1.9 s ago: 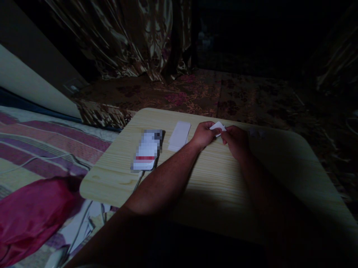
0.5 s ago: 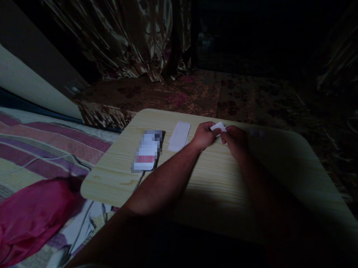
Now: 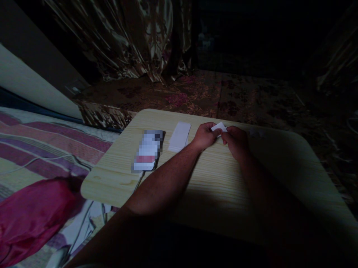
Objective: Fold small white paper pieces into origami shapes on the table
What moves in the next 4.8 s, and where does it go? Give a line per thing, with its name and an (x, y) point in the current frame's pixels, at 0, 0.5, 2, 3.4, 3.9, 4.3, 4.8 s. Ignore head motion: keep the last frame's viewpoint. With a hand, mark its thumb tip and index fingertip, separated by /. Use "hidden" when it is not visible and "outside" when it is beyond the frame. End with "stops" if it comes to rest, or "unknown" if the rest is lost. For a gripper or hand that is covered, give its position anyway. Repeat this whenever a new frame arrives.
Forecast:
left hand: (225, 130)/(219, 133) (224, 129)/(218, 131) (224, 129)/(218, 132) (222, 131)/(221, 126) (222, 131)/(220, 128) (223, 131)/(222, 125) (222, 131)/(219, 127)
right hand: (223, 133)/(224, 138) (224, 132)/(224, 137) (224, 133)/(225, 137) (225, 130)/(226, 129) stops

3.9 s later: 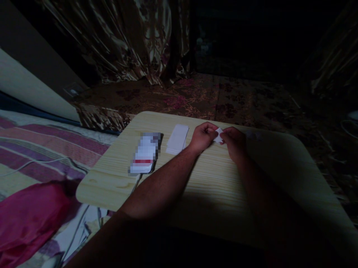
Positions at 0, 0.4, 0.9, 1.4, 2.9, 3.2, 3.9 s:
small folded white origami paper: (219, 135) (218, 137) (216, 133) (216, 132) (217, 128) stops

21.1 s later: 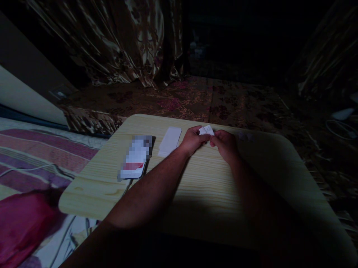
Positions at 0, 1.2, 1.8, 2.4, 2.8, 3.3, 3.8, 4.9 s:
right hand: (211, 137)/(211, 139) (211, 138)/(211, 139) (211, 138)/(211, 140) (212, 137)/(212, 140) (212, 137)/(212, 140) (212, 137)/(214, 132) (214, 133)/(216, 131) (210, 137)/(213, 133)

